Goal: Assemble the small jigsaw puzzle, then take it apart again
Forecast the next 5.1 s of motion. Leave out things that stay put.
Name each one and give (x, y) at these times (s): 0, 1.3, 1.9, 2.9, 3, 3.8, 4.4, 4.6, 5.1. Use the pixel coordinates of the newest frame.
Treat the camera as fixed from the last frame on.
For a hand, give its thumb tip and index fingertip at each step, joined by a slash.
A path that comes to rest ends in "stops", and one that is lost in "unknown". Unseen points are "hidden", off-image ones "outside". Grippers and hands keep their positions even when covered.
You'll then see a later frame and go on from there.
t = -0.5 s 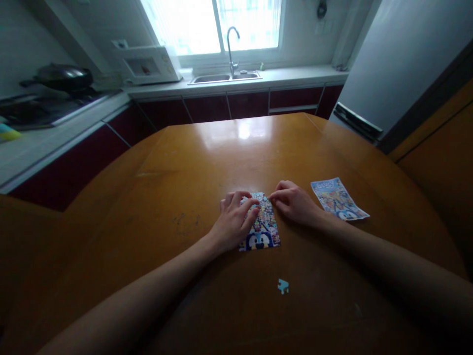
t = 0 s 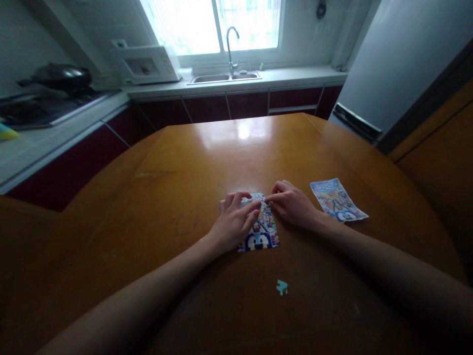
light blue puzzle piece: (282, 287) (282, 287) (281, 285) (268, 191) (266, 194) (264, 196) hidden hidden hidden
left hand: (258, 212)/(262, 203) (258, 211)/(261, 202) (255, 209)/(259, 201) (256, 209)/(259, 202) (256, 209)/(260, 203) (256, 208)/(259, 202) (250, 205)/(254, 205) (250, 205)/(253, 206) (244, 208)/(252, 203)
right hand: (272, 202)/(267, 207) (280, 193)/(271, 195) (290, 294)/(289, 291) (272, 193)/(269, 193) (269, 194)/(266, 194) (272, 194)/(264, 199) (271, 193)/(266, 198) stops

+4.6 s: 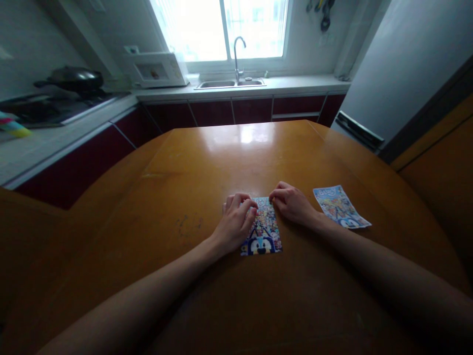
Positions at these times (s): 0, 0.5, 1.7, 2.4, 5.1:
small cartoon jigsaw puzzle: (261, 226) (261, 226) (258, 215) (357, 220) (360, 219)
printed puzzle picture sheet: (340, 207) (340, 207) (344, 205) (411, 210) (394, 209)
left hand: (254, 208)/(257, 210) (248, 211)/(255, 206) (262, 231)/(263, 208) (376, 239)/(363, 210) unknown
right hand: (275, 199)/(270, 204) (276, 196)/(272, 201) (318, 219)/(317, 205) (394, 216)/(381, 208) unknown

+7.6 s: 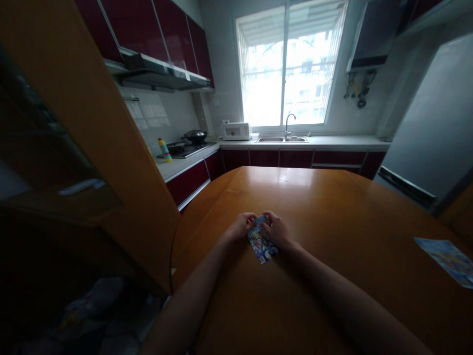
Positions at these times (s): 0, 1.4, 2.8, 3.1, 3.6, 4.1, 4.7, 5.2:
right hand: (263, 222)/(262, 215) (267, 217)/(265, 221) (268, 221)/(264, 219) (266, 228)/(262, 228) (267, 222)/(264, 221) (273, 223)/(269, 223) (273, 224)/(273, 223) (276, 217)/(272, 218)

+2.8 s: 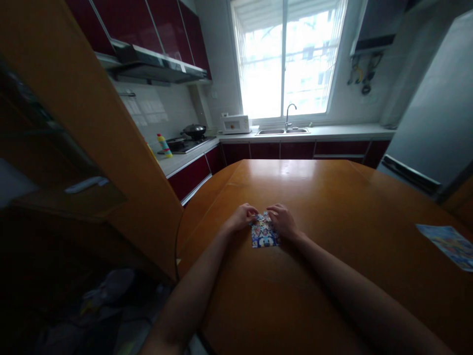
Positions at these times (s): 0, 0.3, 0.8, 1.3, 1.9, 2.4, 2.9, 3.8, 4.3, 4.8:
small cartoon jigsaw puzzle: (265, 231) (264, 230) (264, 230) (265, 229) (266, 229) (265, 229) (264, 229) (268, 225) (269, 222) (269, 220)
left hand: (257, 216)/(259, 214) (258, 217)/(261, 215) (257, 210)/(262, 211) (258, 214)/(262, 213) (258, 216)/(258, 215) (259, 220)/(261, 215) (260, 224)/(263, 216) (262, 211)/(267, 209) stops
right hand: (269, 213)/(265, 211) (267, 219)/(263, 219) (268, 214)/(265, 213) (274, 214)/(270, 215) (274, 215)/(274, 214) (277, 209)/(273, 209) (268, 238)/(270, 226) (272, 213)/(269, 211) (270, 210)/(269, 213) (274, 208)/(271, 209)

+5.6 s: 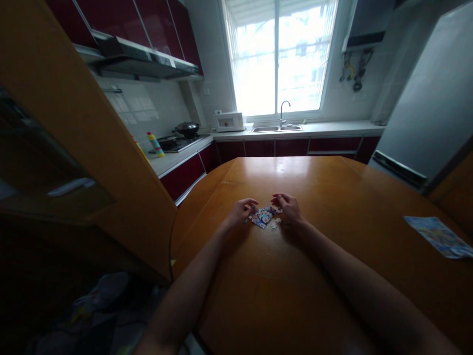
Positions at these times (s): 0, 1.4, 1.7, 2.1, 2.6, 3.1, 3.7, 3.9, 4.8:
left hand: (257, 209)/(258, 205) (253, 206)/(259, 206) (251, 210)/(256, 208) (260, 220)/(259, 212) (257, 210)/(260, 211) (247, 208)/(253, 209) (253, 217)/(254, 215) (251, 209)/(253, 211) (260, 210)/(261, 214)
right hand: (275, 196)/(271, 197) (269, 206)/(265, 207) (272, 207)/(268, 207) (264, 218)/(265, 214) (273, 206)/(268, 208) (274, 206)/(269, 206) (267, 209)/(265, 211) (270, 205)/(267, 203) (275, 207)/(267, 206)

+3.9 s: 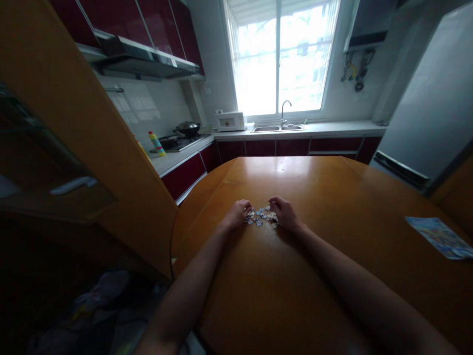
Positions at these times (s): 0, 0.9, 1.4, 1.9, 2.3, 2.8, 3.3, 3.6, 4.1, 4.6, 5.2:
small cartoon jigsaw puzzle: (261, 217) (266, 216) (265, 216) (273, 215) stops
left hand: (252, 208)/(253, 210) (260, 210)/(261, 213) (255, 208)/(257, 208) (273, 223)/(273, 222) (265, 215)/(261, 218) (268, 221)/(268, 220) (272, 220)/(274, 220) (272, 221)/(275, 220) (275, 227)/(275, 228) (264, 212)/(268, 211) (270, 219)/(274, 215)
right hand: (271, 204)/(267, 203) (275, 207)/(267, 206) (278, 226)/(275, 218) (283, 210)/(279, 210) (285, 208)/(280, 206) (283, 206)/(279, 208) (283, 208)/(283, 209) (289, 207)/(285, 208) (289, 221)/(286, 219) (280, 209)/(274, 209) (282, 208)/(277, 208)

